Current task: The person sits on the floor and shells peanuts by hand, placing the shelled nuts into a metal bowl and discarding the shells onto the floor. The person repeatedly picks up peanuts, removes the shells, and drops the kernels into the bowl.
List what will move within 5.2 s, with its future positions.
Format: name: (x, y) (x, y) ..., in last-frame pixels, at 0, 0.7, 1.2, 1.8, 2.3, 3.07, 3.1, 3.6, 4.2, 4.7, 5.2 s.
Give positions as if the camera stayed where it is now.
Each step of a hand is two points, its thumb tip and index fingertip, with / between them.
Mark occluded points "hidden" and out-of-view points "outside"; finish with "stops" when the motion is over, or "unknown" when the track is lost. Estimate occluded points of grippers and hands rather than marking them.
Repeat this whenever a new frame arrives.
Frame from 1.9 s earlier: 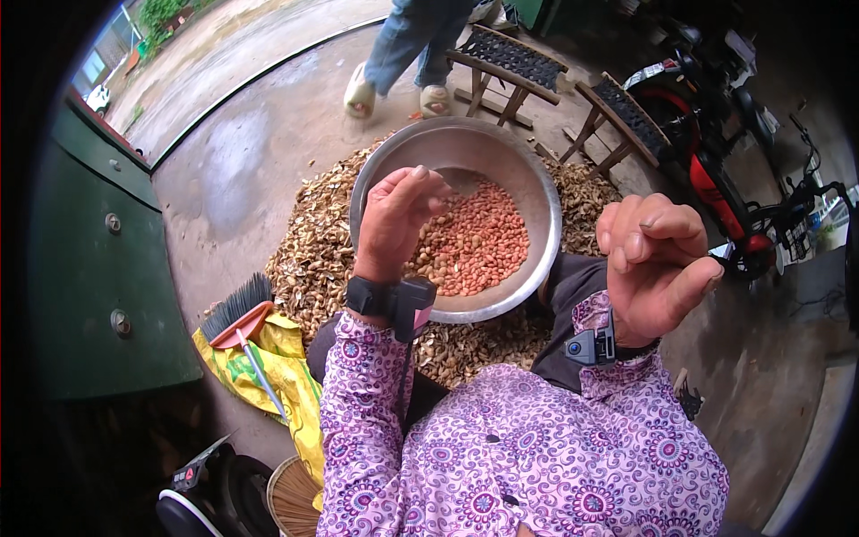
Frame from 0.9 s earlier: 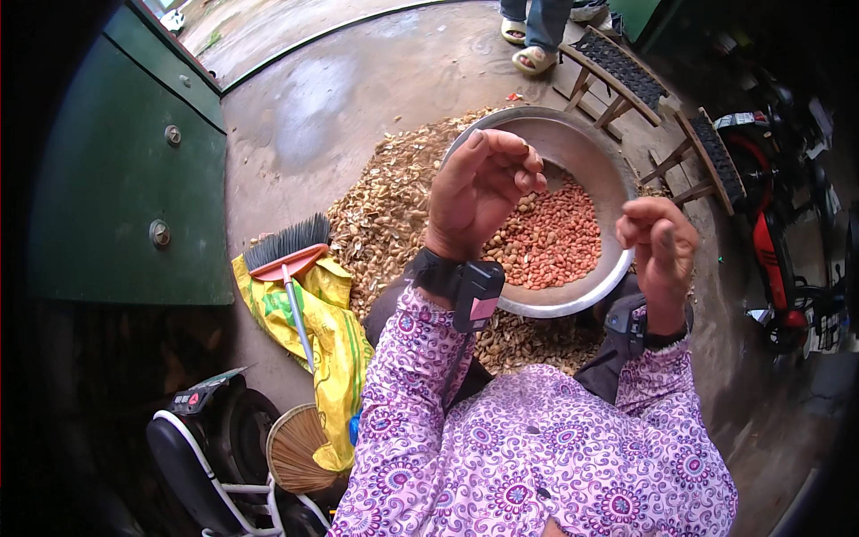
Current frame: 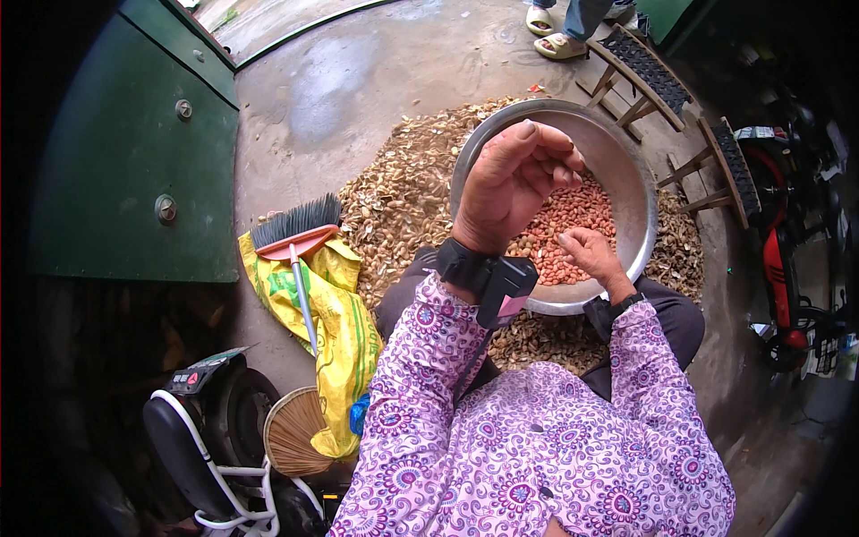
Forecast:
left hand: (513, 132)/(561, 135) (575, 109)/(592, 130) (569, 102)/(587, 121) (563, 97)/(579, 120) (566, 96)/(584, 116) (585, 111)/(600, 129) (586, 112)/(601, 130) (584, 114)/(598, 134) (584, 116)/(596, 139) (449, 110)/(490, 110) (367, 111)/(426, 101)
right hand: (564, 237)/(565, 247) (512, 267)/(505, 257) (469, 282)/(462, 276) (467, 289)/(462, 283) (463, 285)/(460, 279) (457, 284)/(456, 279) (456, 284)/(456, 279) (443, 283)/(444, 279) (428, 282)/(431, 277) (513, 261)/(517, 260) (524, 278)/(524, 271)

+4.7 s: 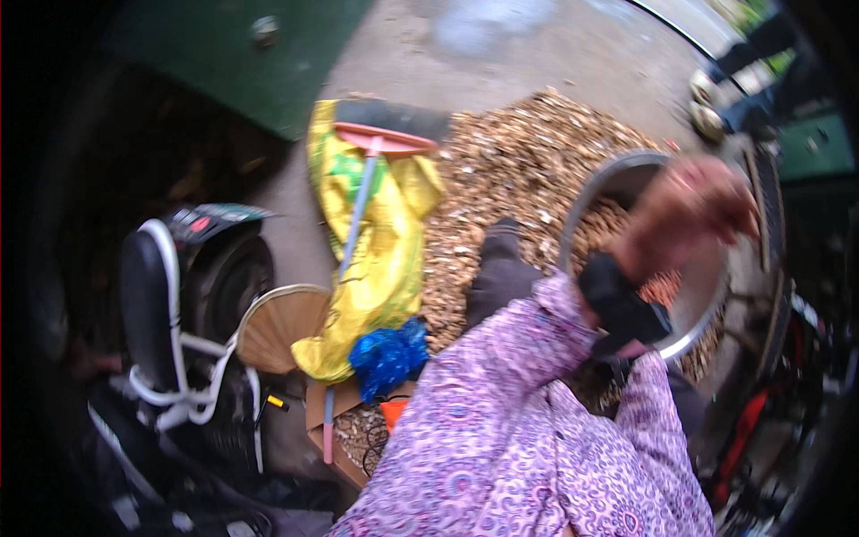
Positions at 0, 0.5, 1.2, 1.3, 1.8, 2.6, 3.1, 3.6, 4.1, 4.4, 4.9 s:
tan peanut pod: hidden hidden hidden hidden hidden hidden (716, 297) (702, 323) (722, 281) (717, 275) hidden
left hand: (728, 180)/(745, 205) (676, 115)/(723, 160) (693, 133)/(731, 180) (698, 136)/(734, 183) (697, 159)/(733, 198) (724, 165)/(747, 208) (733, 277)/(723, 288) (712, 318)/(703, 316) (728, 265)/(728, 268) (729, 250)/(728, 256) (706, 231)/(702, 236)
right hand: (593, 283)/(594, 283) (600, 306)/(599, 298) (628, 295)/(634, 285) (638, 294)/(644, 286) (587, 303)/(589, 297) (647, 318)/(649, 313) (717, 305)/(717, 285) (702, 327)/(709, 294) (664, 302)/(668, 285) (622, 310)/(627, 307) (618, 309)/(616, 306)

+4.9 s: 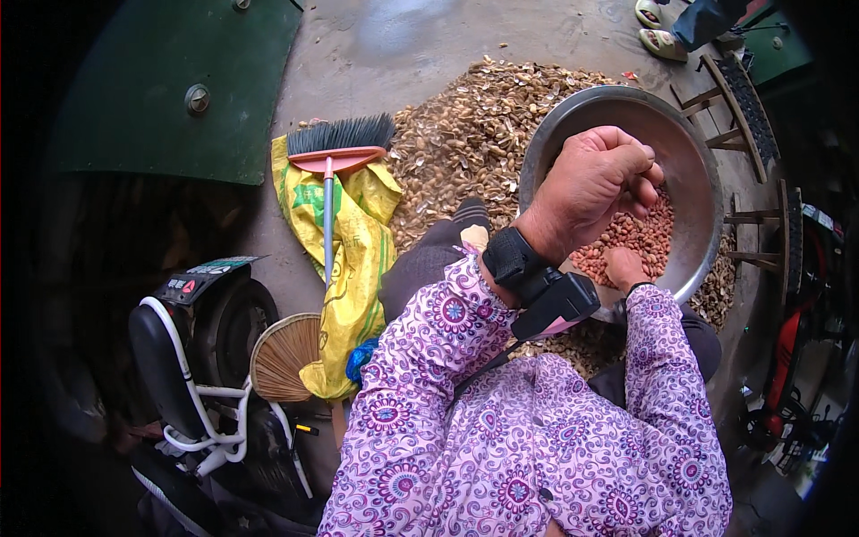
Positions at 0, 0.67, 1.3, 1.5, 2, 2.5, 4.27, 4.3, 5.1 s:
tan peanut pod: hidden (685, 220) (692, 226) (694, 230) (692, 237) (686, 236) (680, 231) stops
left hand: (646, 150)/(644, 158) (682, 217)/(677, 205) (687, 223)/(688, 222) (690, 226)/(693, 227) (693, 237)/(695, 235) (687, 242)/(687, 237) (673, 226)/(676, 226) stops
right hand: (612, 261)/(609, 258) (689, 217)/(679, 217) (702, 231)/(693, 232) (704, 234)/(693, 231) (702, 238)/(689, 228) (695, 238)/(679, 230) (692, 230)/(677, 243) (692, 230)/(677, 242) (690, 233)/(684, 229)

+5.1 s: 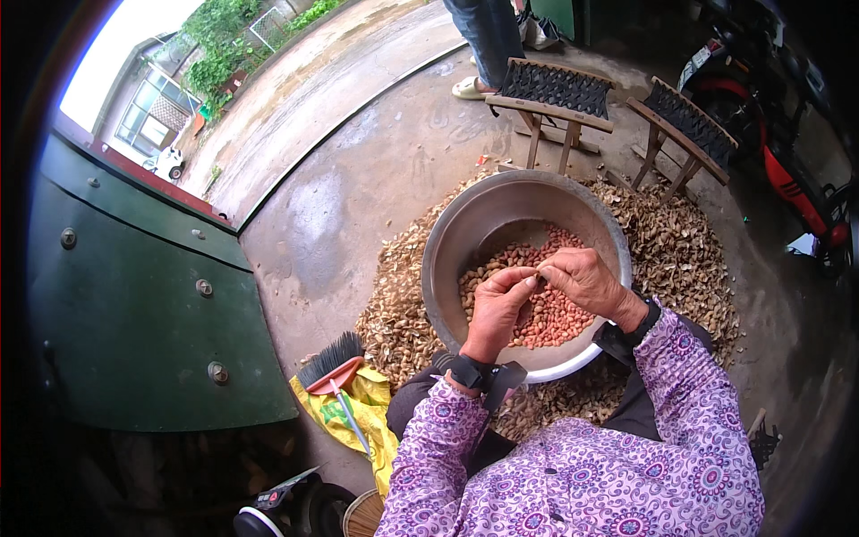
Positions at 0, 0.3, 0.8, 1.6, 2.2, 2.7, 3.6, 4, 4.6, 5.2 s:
tan peanut pod: hidden hidden hidden (532, 295) (535, 286) (548, 289) (535, 293) (531, 282) (525, 265) (539, 267)
left hand: (532, 280)/(538, 275) (536, 282)/(537, 274) (541, 290)/(536, 279) (516, 265)/(540, 275) (526, 271)/(538, 268) (548, 288)/(549, 293) (536, 290)/(541, 290) (538, 286)/(544, 284) (531, 264)/(537, 260) (534, 269)/(531, 271)
right hand: (547, 270)/(545, 270) (548, 271)/(544, 272) (548, 272)/(548, 275) (581, 241)/(577, 235) (547, 280)/(543, 278) (553, 281)/(546, 280) (524, 314)/(503, 269) (519, 301)/(496, 284) (528, 257)/(509, 274) (534, 257)/(537, 273)

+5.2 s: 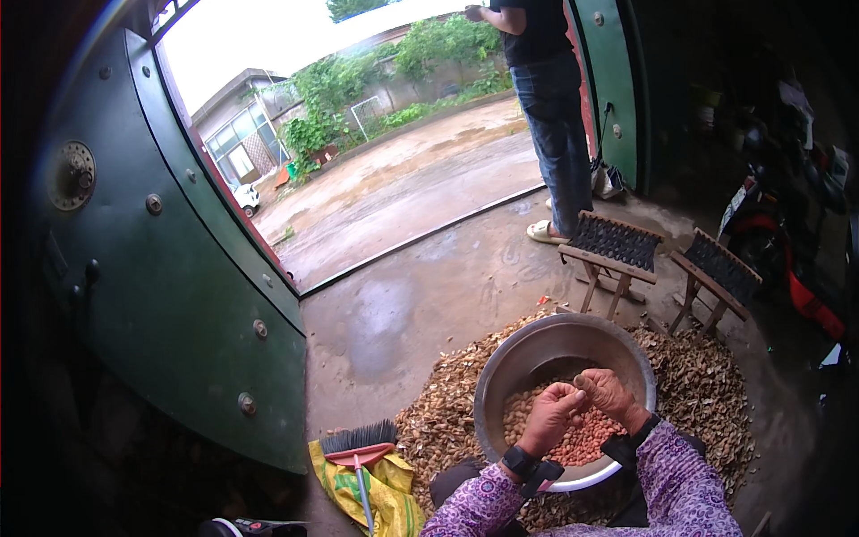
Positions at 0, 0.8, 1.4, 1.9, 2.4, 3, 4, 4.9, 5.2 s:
left hand: (579, 390)/(575, 393) (577, 392)/(574, 397) (571, 394)/(567, 403) (571, 395)/(577, 391) (563, 389)/(569, 385) (563, 385)/(566, 385) (567, 401)/(569, 403) (561, 395)/(566, 391) (561, 396)/(564, 398)
right hand: (581, 380)/(580, 394) (574, 380)/(575, 399) (574, 383)/(574, 400) (581, 378)/(577, 397) (598, 366)/(596, 382) (593, 363)/(585, 381) (570, 392)/(567, 412) (595, 371)/(595, 392) (595, 373)/(591, 392)

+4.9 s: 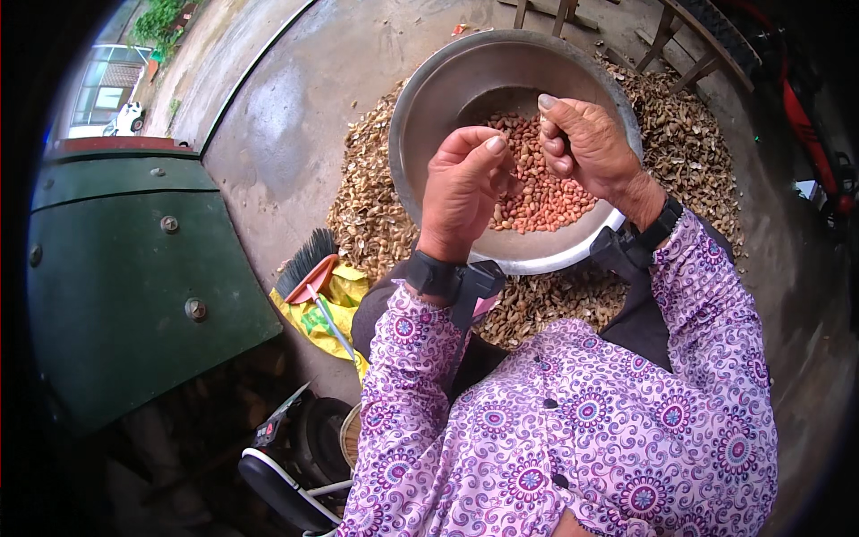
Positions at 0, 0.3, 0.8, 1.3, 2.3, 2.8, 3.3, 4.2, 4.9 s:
tan peanut pod: hidden hidden (495, 155) (461, 153) (409, 147) (429, 148) (440, 154) (461, 150) (494, 152)
left hand: (497, 144)/(503, 136) (499, 144)/(505, 148) (490, 161)/(495, 149) (454, 161)/(454, 143) (402, 161)/(405, 145) (420, 165)/(425, 149) (437, 166)/(441, 150) (460, 161)/(460, 147) (499, 162)/(496, 157)
right hand: (548, 101)/(554, 135) (548, 104)/(548, 135) (547, 105)/(543, 129) (552, 106)/(547, 127) (560, 102)/(553, 123) (587, 78)/(577, 101) (661, 56)/(632, 44) (681, 47)/(636, 50) (618, 72)/(587, 96)

